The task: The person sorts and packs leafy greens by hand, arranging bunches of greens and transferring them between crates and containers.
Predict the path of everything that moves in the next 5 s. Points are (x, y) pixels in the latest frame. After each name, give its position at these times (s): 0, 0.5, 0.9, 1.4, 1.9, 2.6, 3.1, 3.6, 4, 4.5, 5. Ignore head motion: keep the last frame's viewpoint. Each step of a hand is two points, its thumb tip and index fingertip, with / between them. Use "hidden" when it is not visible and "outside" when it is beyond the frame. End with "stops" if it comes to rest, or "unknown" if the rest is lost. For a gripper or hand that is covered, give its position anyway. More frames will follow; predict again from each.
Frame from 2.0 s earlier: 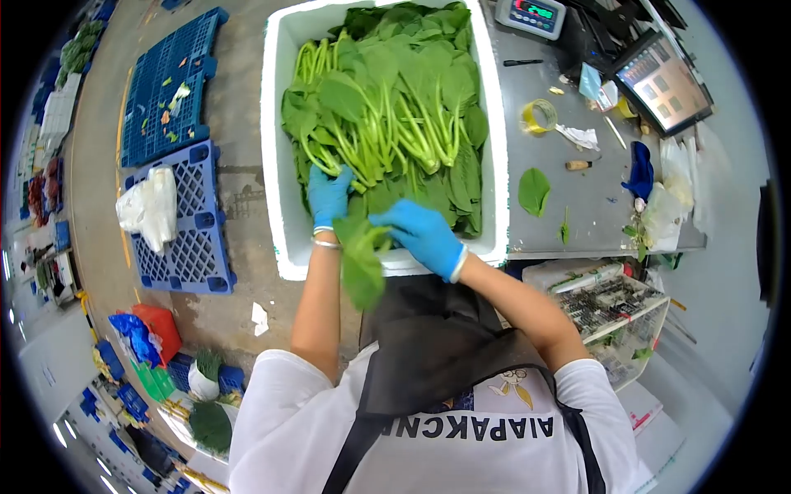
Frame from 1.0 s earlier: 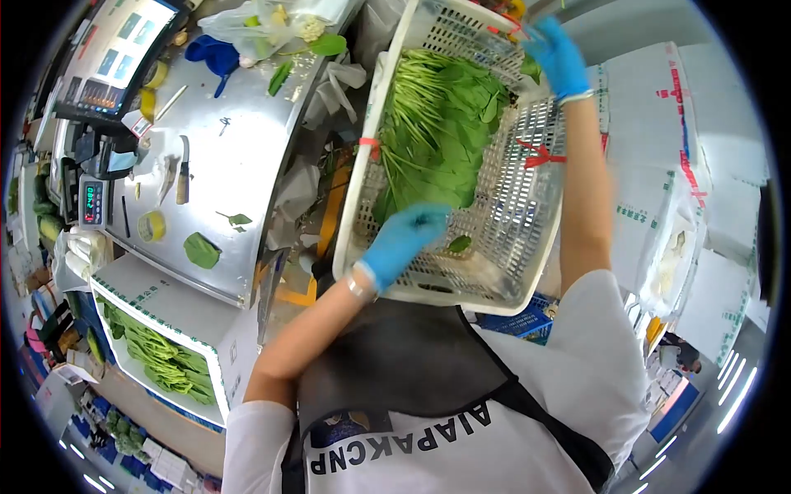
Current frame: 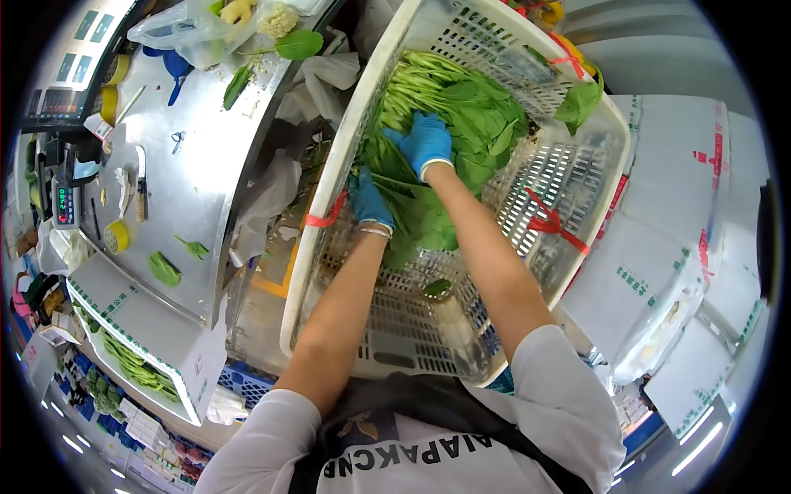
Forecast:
large bunch of leafy greens: (408, 191) (400, 201) (422, 197) (514, 332) (138, 492) (130, 385) (134, 396) (134, 385) (139, 365) stops
single leafy stalk: hidden hidden hidden hidden hidden (143, 350) (150, 366) (101, 377) (116, 340) stops
left hand: (361, 168)/(361, 161) (387, 166)/(375, 153) (424, 198)/(412, 175) (485, 348)/(507, 304) unknown
right hand: (385, 132)/(420, 115) (379, 141)/(416, 135) (412, 177)/(414, 154) (545, 336)/(543, 276) (186, 460)/(149, 398) (171, 387)/(164, 378) (158, 391)/(140, 376) (108, 419)/(98, 406) (141, 390)/(121, 371) (144, 400)/(148, 393) (662, 35)/outside

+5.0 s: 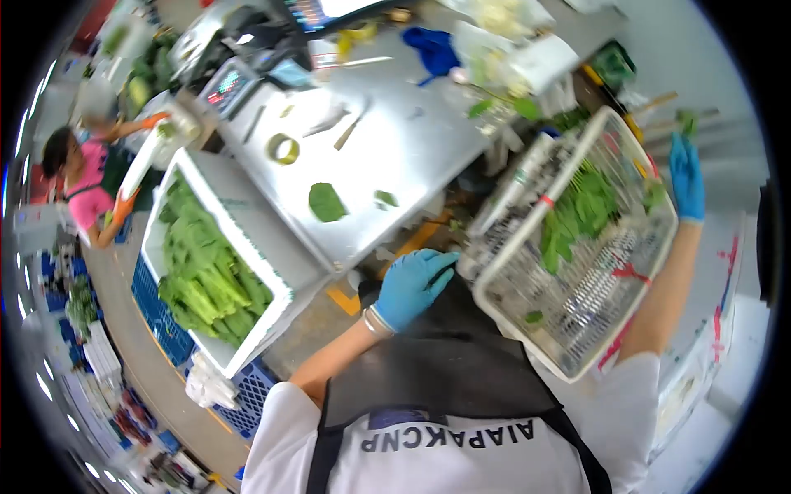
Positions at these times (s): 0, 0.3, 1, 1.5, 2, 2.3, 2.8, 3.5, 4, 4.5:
bunch of long-stemmed greens: (591, 198) (591, 198) (594, 186) (636, 210) (315, 258) (255, 332) (248, 343) (207, 318) (220, 325) (220, 325)
small stem scrap: hidden hidden hidden hidden hidden hidden (192, 295) (227, 185) hidden hidden
left hand: (448, 273)/(453, 256) (528, 266)/(537, 251) (522, 250)/(534, 236) (521, 260)/(532, 249) (225, 328)/(213, 313) (231, 345)/(239, 318) (237, 355)/(242, 322) (217, 326)/(196, 303) (190, 376)/(181, 370) (199, 381)/(189, 373)
right hand: (689, 153)/(680, 138) (619, 175)/(612, 166) (576, 165)/(587, 153) (691, 219)/(688, 188) (320, 165)/(282, 134) (198, 290)/(199, 283) (198, 277)/(189, 298) (237, 207)/(234, 193) (398, 275)/(386, 256) (234, 342)/(222, 334)

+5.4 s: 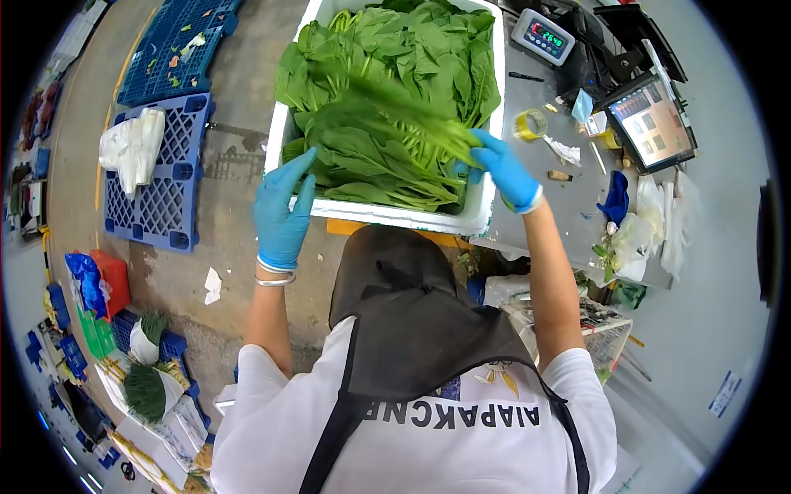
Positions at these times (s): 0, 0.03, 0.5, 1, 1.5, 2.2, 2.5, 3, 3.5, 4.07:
broad-leafed stalk of greens: (414, 114) (413, 93) (562, 131) (638, 213) (541, 216) (338, 199) (523, 223) (599, 362) (622, 343) hidden
left hand: (311, 178)/(313, 152) (309, 179)/(310, 153) (447, 186)/(450, 170) (510, 239)/(528, 236) (541, 293)/(552, 233) (387, 206)/(395, 179) (503, 273)/(502, 247) (564, 309)/(570, 284) (383, 131)/(346, 90) (363, 100)/(356, 70)
right hand: (475, 152)/(461, 135) (484, 151)/(469, 133) (566, 211)/(548, 189) (610, 271)/(601, 244) (540, 285)/(520, 264) (493, 252)/(501, 209) (489, 274)/(534, 223) (573, 367)/(583, 375) (555, 189)/(582, 164) (396, 79)/(428, 53)

